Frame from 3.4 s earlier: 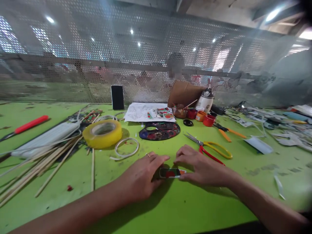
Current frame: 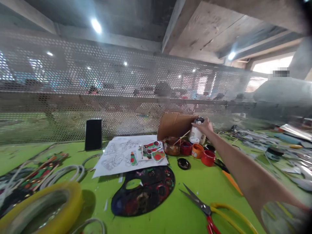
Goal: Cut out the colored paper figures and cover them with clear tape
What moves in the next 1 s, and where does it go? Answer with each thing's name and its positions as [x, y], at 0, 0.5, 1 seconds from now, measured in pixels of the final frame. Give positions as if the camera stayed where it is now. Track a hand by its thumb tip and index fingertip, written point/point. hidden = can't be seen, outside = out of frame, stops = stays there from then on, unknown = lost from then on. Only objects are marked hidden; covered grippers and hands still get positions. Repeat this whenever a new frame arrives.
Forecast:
white flask with dark lid: [197, 131] [204, 126] [230, 133]
right hand: [199, 121]/[203, 118] [206, 115]/[212, 113] [242, 108]/[240, 106]

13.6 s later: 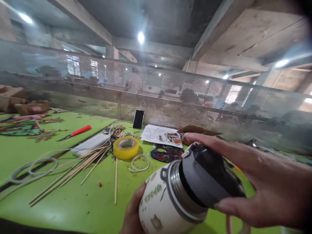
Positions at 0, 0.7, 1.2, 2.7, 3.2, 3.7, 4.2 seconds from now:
white flask with dark lid: [178, 194] [181, 203] [180, 204] [194, 220] [180, 184] [200, 134] [248, 133]
left hand: [148, 185]/[164, 182] [154, 190]/[172, 192] [154, 194]/[170, 187] [162, 190]/[176, 189] [159, 174]/[172, 169] [176, 141]/[178, 130] [211, 145]/[209, 141]

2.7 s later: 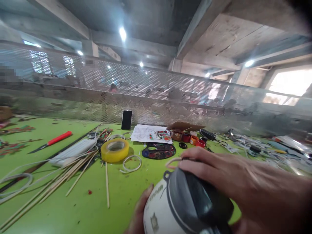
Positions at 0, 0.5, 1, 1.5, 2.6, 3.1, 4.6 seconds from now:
green and red paper cutout with white border: hidden [187, 185] [187, 185] [187, 185] [187, 185] [184, 185] [165, 169]
white flask with dark lid: [183, 205] [169, 176] [182, 129] [223, 124] [217, 137] stops
left hand: [154, 185]/[167, 182] [150, 171]/[162, 164] [163, 138]/[165, 128] [195, 138]/[193, 135] [157, 175]/[159, 174] [160, 164]/[161, 165] [157, 174]/[159, 171]
right hand: outside/[180, 165] [176, 179]/[183, 145] [195, 117]/[198, 100] [225, 114]/[235, 105] [220, 127]/[225, 125] [187, 186]/[181, 178] [170, 170]/[166, 160]

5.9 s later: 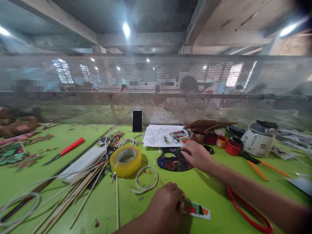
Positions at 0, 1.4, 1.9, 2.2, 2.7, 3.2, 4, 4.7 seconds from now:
green and red paper cutout with white border: [196, 210] [193, 213] [193, 213] [193, 213] [206, 226] outside outside outside
green and red paper cutout with orange tip: [166, 140] [172, 171] [175, 174] [175, 179] [177, 203] [187, 225] [191, 229] [197, 227]
left hand: [181, 204]/[186, 206] [175, 172]/[176, 173] [179, 178]/[178, 177] [176, 182]/[174, 167] [180, 206]/[180, 199] [188, 230]/[187, 226] outside/[193, 226] outside
right hand: [182, 153]/[181, 153] [183, 185]/[172, 180] [179, 188]/[181, 193] [188, 186]/[189, 190] [216, 229]/[206, 225] outside outside/[227, 230] outside/[208, 227]

